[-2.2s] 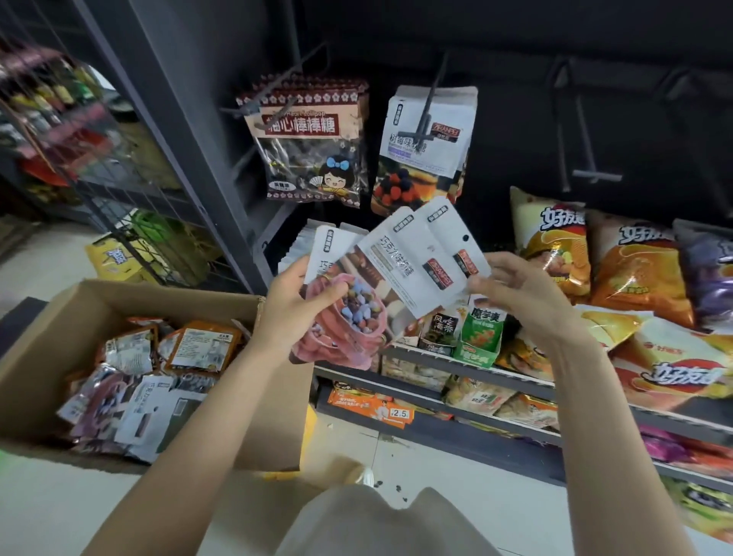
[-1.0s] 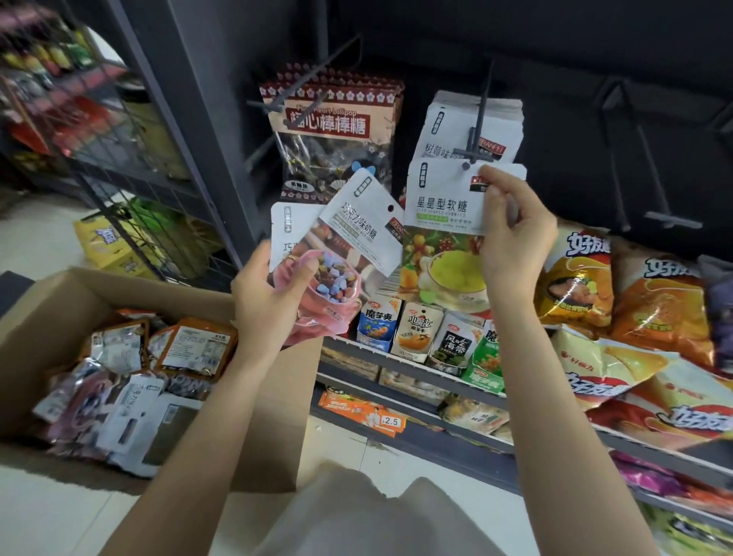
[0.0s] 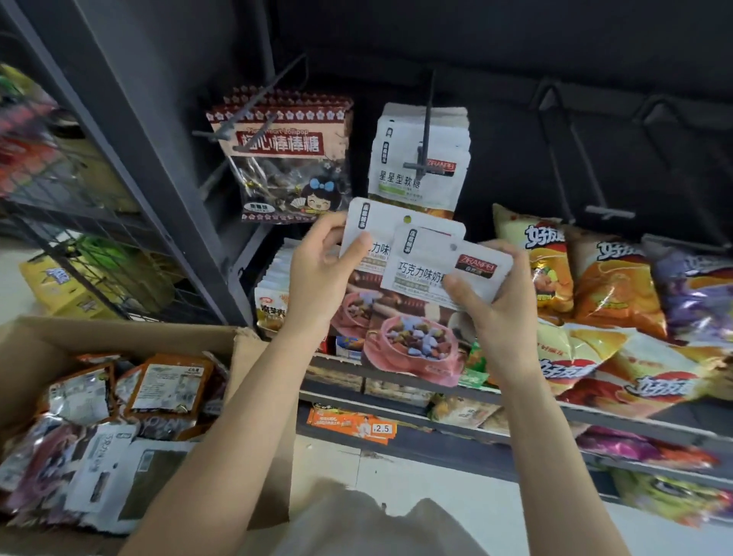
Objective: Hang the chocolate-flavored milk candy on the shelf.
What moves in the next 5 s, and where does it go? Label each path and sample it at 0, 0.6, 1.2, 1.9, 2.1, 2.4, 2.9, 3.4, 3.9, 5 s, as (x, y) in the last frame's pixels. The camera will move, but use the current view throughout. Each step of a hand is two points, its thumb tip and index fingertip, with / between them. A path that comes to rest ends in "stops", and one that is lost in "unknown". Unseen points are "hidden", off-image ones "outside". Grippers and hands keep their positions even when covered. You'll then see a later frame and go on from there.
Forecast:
white and pink chocolate milk candy pouch: (376, 266) (383, 225) (393, 231) (416, 151) (416, 151) (416, 151) hidden hidden hidden hidden
white and pink chocolate milk candy pouch: (433, 304) (443, 277) (453, 275) (429, 254) (418, 241) (411, 248) (411, 191) (413, 176) stops
white and pink chocolate milk candy pouch: (149, 484) (149, 484) (149, 484) (149, 484) (149, 484) (149, 484) (149, 484) (149, 484) (149, 484) (143, 449)
left hand: (371, 234)/(364, 217) (383, 194)/(364, 169) (389, 194)/(368, 170) (375, 151)/(362, 142) (364, 159)/(363, 147) (396, 201)/(387, 176) (404, 165)/(396, 132) (341, 227)/(343, 216) (88, 453)/(86, 435) (23, 409)/(20, 397)
right hand: (447, 274)/(478, 243) (452, 241)/(451, 210) (466, 231)/(467, 199) (441, 214)/(443, 184) (431, 200)/(439, 166) (421, 203)/(428, 174) (430, 192)/(445, 144) (412, 255)/(412, 243) (226, 401)/(210, 394) (168, 429)/(176, 398)

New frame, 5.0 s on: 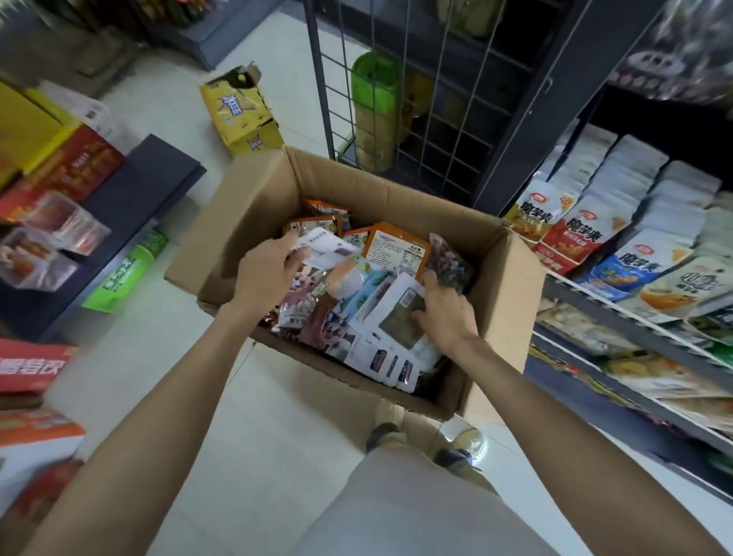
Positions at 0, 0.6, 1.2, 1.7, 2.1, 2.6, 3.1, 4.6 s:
white and pink chocolate milk candy pouch: (312, 258) (390, 255) (595, 280) outside outside outside outside hidden
white and pink chocolate milk candy pouch: (401, 319) (450, 289) (632, 284) outside outside outside outside outside
left hand: (302, 245)/(293, 232) (385, 238)/(386, 221) (614, 284)/(617, 252) outside outside outside outside outside
right hand: (416, 306)/(424, 279) (499, 259)/(507, 232) (709, 286)/(702, 289) outside outside outside outside outside

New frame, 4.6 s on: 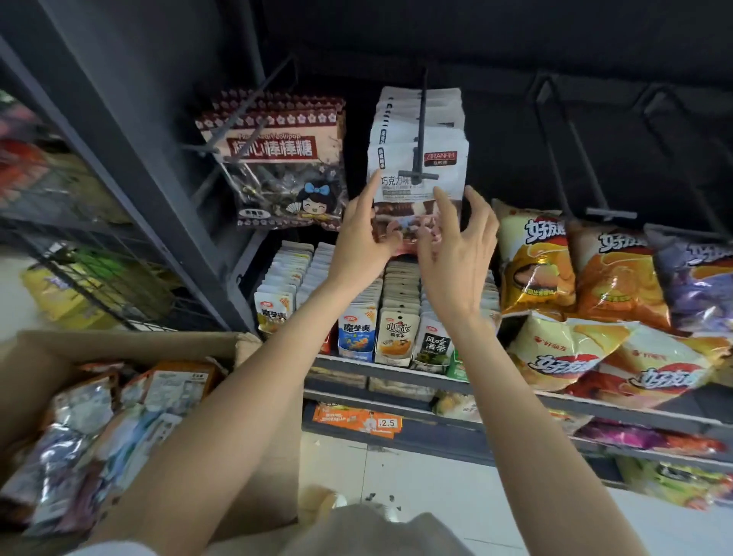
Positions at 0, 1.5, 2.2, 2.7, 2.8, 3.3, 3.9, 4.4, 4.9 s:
white and blue coconut gummy pouch: hidden hidden (9, 467) (51, 428) (106, 411) (391, 272) (416, 227) (406, 188) (406, 188)
white and pink chocolate milk candy pouch: hidden (144, 510) outside outside (154, 497) (532, 430) (521, 365) (460, 331) (379, 256)
white and pink chocolate milk candy pouch: hidden (164, 506) (81, 426) (250, 403) (320, 398) (485, 375) (463, 336) (425, 300) hidden
white and pink chocolate milk candy pouch: hidden (147, 505) (70, 434) (236, 404) (300, 399) (466, 379) (447, 340) (415, 309) (384, 308)
left hand: (400, 232)/(379, 174) (157, 464)/(181, 411) (64, 436)/(63, 420) (111, 357)/(99, 352) (149, 341)/(133, 337) (369, 216)/(367, 208) (392, 176)/(388, 173) (427, 268)/(415, 232) (375, 263)/(376, 240)
right hand: (428, 225)/(439, 190) (165, 478)/(201, 450) (78, 421)/(86, 408) (253, 378)/(268, 400) (323, 382)/(343, 399) (505, 357)/(512, 350) (487, 317)/(492, 320) (440, 261)/(444, 259) (465, 227)/(449, 233)

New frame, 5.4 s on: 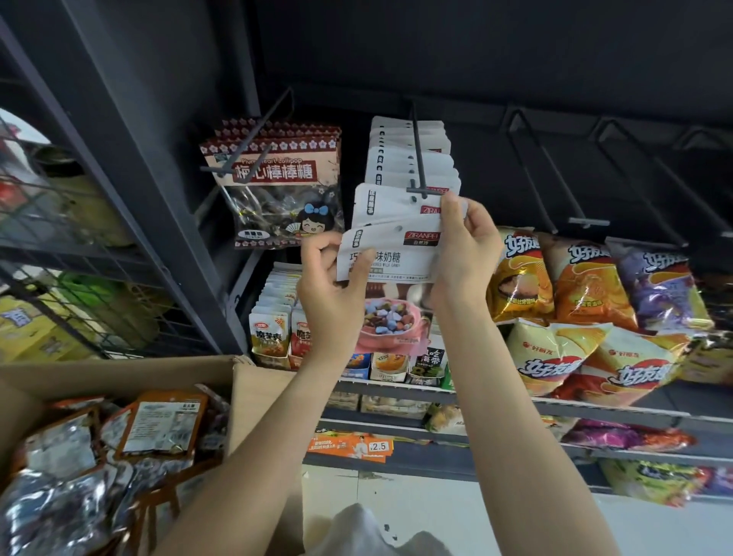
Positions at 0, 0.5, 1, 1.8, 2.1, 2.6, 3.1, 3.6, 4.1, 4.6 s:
white and pink chocolate milk candy pouch: (407, 218) (405, 196) (418, 211) (422, 163) (422, 190) (422, 190) (422, 190) hidden hidden hidden
white and pink chocolate milk candy pouch: hidden hidden (428, 302) (422, 258) (407, 271) (430, 278) (428, 242) (422, 234) (423, 215) (413, 203)
white and pink chocolate milk candy pouch: (389, 287) (389, 277) (383, 293) (381, 250) (366, 275) (364, 287) (371, 285) (367, 275) (366, 245) (363, 268)
left hand: (369, 248)/(343, 232) (375, 239)/(360, 238) (371, 256)/(356, 255) (369, 210)/(358, 215) (357, 244)/(350, 245) (342, 248)/(344, 233) (355, 247)/(359, 236) (359, 236)/(363, 230) (355, 205)/(356, 201) (355, 229)/(357, 224)
right hand: (449, 194)/(439, 216) (444, 198)/(435, 211) (445, 191)/(444, 209) (421, 172)/(457, 175) (431, 207)/(436, 202) (430, 253)/(419, 260) (452, 207)/(454, 193) (424, 212)/(442, 198) (423, 199)/(454, 187) (452, 228)/(469, 207)

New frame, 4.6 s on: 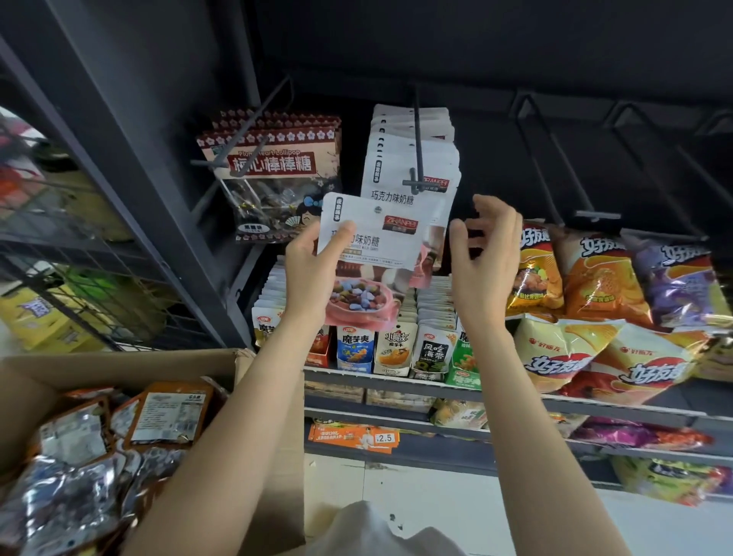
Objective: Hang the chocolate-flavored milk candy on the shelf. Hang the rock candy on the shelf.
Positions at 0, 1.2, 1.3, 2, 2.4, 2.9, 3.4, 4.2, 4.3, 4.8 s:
white and pink chocolate milk candy pouch: (364, 261) (399, 233) (399, 226) stops
orange-edged rock candy packet: hidden hidden hidden hidden hidden hidden hidden (150, 485) (138, 465) (238, 392)
orange-edged rock candy packet: hidden hidden hidden hidden hidden hidden hidden (127, 479) (122, 445) (279, 345)
orange-edged rock candy packets: hidden hidden hidden hidden hidden hidden hidden (107, 503) (88, 467) (141, 404)
left hand: (352, 222)/(354, 217) (387, 183)/(366, 185) (394, 175)/(363, 176) (370, 204)/(348, 186) (289, 284)/(298, 277) (60, 503)/(59, 483) (124, 487)/(124, 454) (110, 477)/(110, 471) (74, 456)/(70, 459) (91, 384)/(97, 391)
right hand: (453, 221)/(471, 199) (406, 236)/(435, 197) (403, 233)/(435, 191) (413, 241)/(439, 204) (400, 277)/(394, 267) (209, 441)/(191, 431) (192, 487)/(170, 449) (146, 463)/(149, 450) (141, 445)/(153, 437) (279, 367)/(279, 369)

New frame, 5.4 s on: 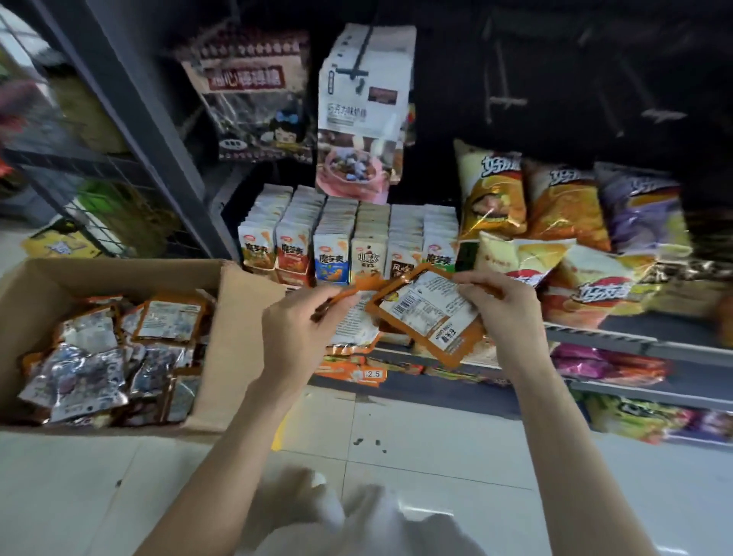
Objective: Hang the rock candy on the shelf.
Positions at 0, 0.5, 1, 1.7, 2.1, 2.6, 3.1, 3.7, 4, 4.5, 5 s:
orange-edged rock candy packet: (433, 312) (493, 287) (472, 248) (533, 221) (503, 172) (485, 156) (497, 91) stops
orange-edged rock candy packet: (395, 300) (435, 276) (443, 242) (437, 187) (412, 187) (403, 185) (404, 182) (484, 180) (499, 158) (486, 146) (489, 102)
orange-edged rock candy packets: (349, 321) (382, 303) (413, 288) (408, 256) (408, 260) (403, 261) (404, 260) (428, 236) (431, 231) (428, 234) (433, 221)
left hand: (357, 294)/(347, 289) (438, 300)/(440, 290) (430, 249)/(425, 248) (400, 221)/(400, 220) (395, 224)/(393, 222) (385, 225)/(383, 225) (382, 223)/(380, 228) (412, 207)/(412, 206) (418, 192)/(415, 190) (427, 189)/(419, 192) (409, 182)/(409, 180)
right hand: (463, 285)/(452, 276) (508, 264)/(498, 257) (517, 223)/(497, 225) (543, 189)/(556, 190) (509, 141)/(521, 133) (498, 121)/(510, 115) (509, 137)/(534, 104) (512, 176)/(540, 141) (526, 155)/(531, 121) (514, 143)/(511, 118) (492, 166)/(509, 145)

